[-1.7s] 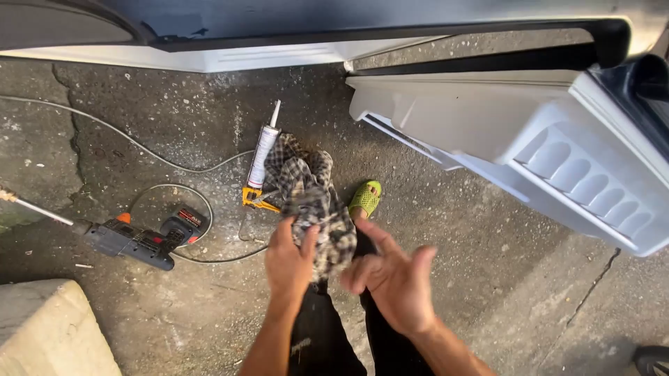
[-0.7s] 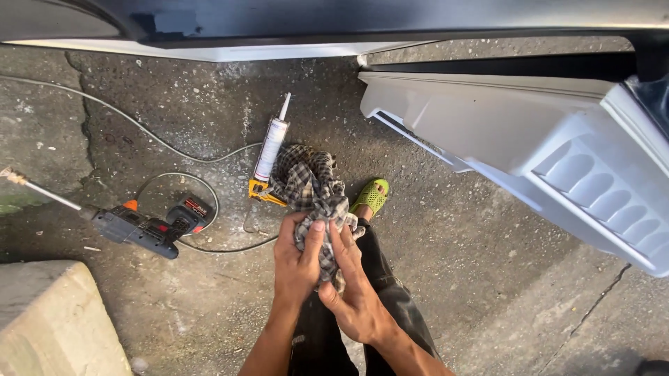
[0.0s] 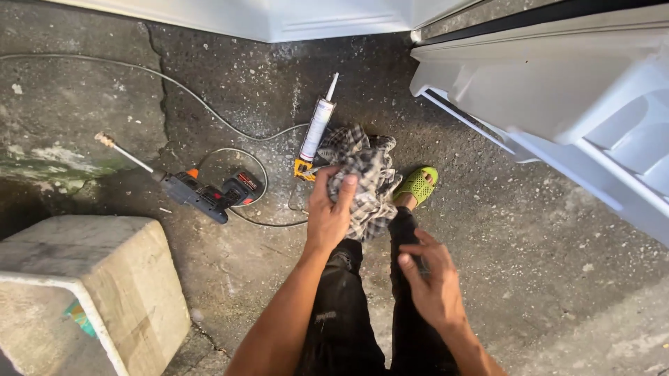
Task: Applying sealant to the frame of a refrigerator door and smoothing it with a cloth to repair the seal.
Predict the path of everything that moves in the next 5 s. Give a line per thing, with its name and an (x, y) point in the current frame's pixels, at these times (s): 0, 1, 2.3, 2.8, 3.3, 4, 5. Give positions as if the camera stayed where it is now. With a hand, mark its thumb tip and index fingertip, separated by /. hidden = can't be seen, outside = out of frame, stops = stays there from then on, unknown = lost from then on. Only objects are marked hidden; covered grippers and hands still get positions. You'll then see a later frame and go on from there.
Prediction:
checkered cloth: (361, 183) (339, 195) stops
yellow caulking gun with white sealant tube: (315, 136) (284, 199) (283, 175) (279, 164) (279, 168) (281, 172) (282, 173)
left hand: (353, 180)/(348, 174) (312, 186)/(307, 186) (296, 200)/(285, 220) (287, 197)/(274, 214) (291, 200)/(280, 216) stops
right hand: (402, 258)/(402, 251) (306, 136)/(307, 128) (301, 120)/(299, 119) (308, 118)/(311, 114) (303, 125)/(309, 106) (302, 123)/(306, 109) (303, 123)/(309, 116)

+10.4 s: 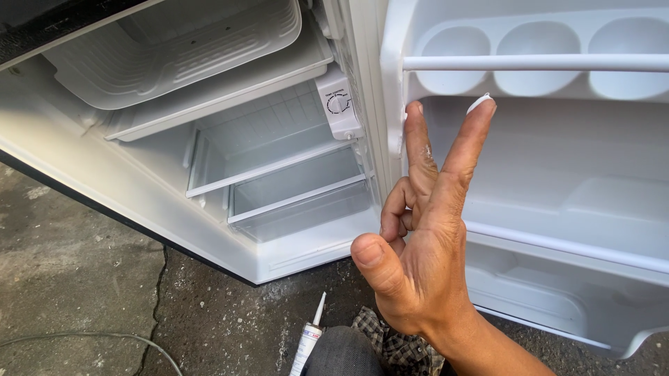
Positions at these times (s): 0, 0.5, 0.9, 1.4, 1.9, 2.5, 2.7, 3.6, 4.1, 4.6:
checkered cloth: (397, 347) (397, 347) (397, 347) (397, 347) (397, 347) (397, 347) (397, 347) outside outside (410, 375)
right hand: (363, 229)/(489, 119) (557, 326)/(572, 198) (413, 357)/(414, 258) (446, 362)/(453, 261) (449, 350)/(454, 257) (445, 342)/(452, 257) (440, 350)/(446, 259) (443, 327)/(411, 311) (429, 338)/(406, 329) (464, 359)/(423, 327)

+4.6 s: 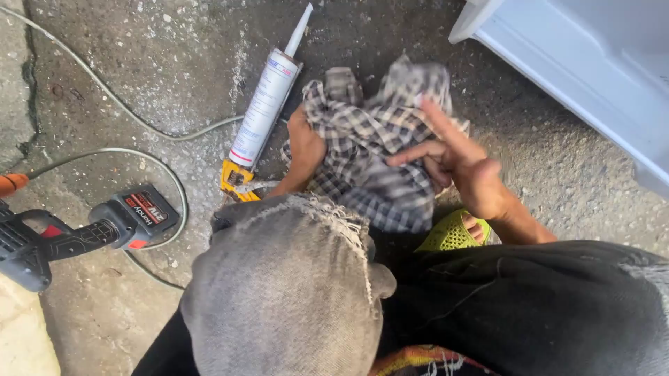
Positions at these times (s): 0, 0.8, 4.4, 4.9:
checkered cloth: (376, 146) (392, 126) (646, 373) (646, 373)
left hand: (327, 103)/(333, 104) (374, 86)/(366, 107) unknown
right hand: (480, 171)/(421, 100) (373, 188)/(379, 129) unknown

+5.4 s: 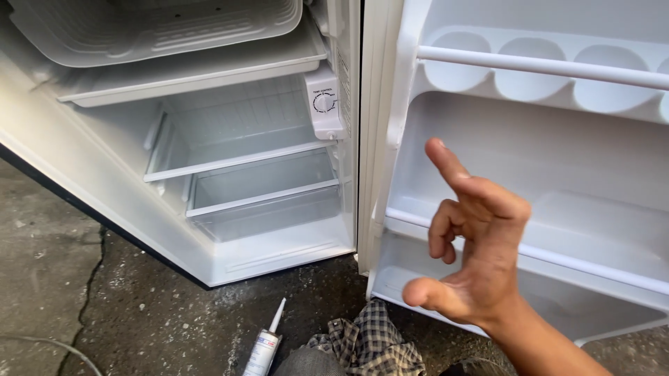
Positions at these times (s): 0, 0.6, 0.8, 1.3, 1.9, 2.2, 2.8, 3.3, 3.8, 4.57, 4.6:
left hand: (320, 369)/(322, 364) (364, 238)/(346, 175) (367, 227)/(349, 175) (369, 232)/(351, 177) (368, 243)/(352, 187) (364, 250)/(345, 197) (373, 291)/(347, 236) (352, 285)/(326, 239) (346, 249)/(325, 222) (402, 197)/(378, 184) (402, 197)/(380, 184)
right hand: (406, 296)/(460, 189) (464, 307)/(493, 248) (451, 316)/(474, 263) (439, 304)/(460, 263) (442, 301)/(463, 260) (440, 298)/(461, 259) (401, 299)/(466, 210) (387, 284)/(450, 199) (415, 287)/(471, 203) (424, 218)/(481, 177) (427, 220)/(484, 178)

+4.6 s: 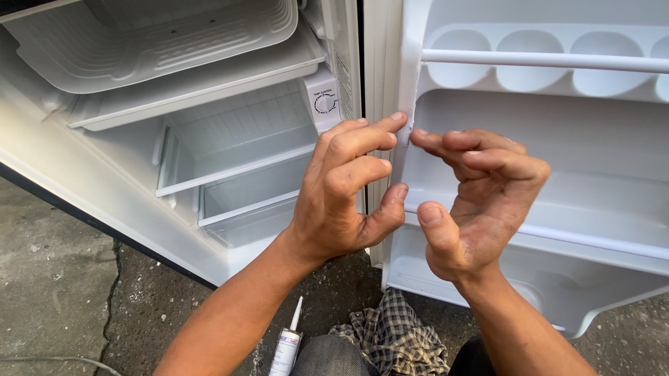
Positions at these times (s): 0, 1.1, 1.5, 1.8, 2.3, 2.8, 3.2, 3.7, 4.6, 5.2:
left hand: (404, 180)/(382, 168) (401, 212)/(390, 199) (405, 261)/(385, 230) (408, 236)/(386, 206) (406, 237)/(388, 210) (397, 298)/(379, 251) (391, 146)/(346, 122) (414, 147)/(346, 97) (387, 220)/(344, 182) (390, 216)/(344, 190)
right hand: (429, 201)/(483, 158) (467, 213)/(508, 173) (455, 221)/(502, 175) (418, 225)/(466, 172) (463, 240)/(493, 184) (476, 237)/(494, 184) (468, 215)/(480, 180) (463, 217)/(476, 180) (456, 213)/(464, 180) (460, 210)/(464, 179)

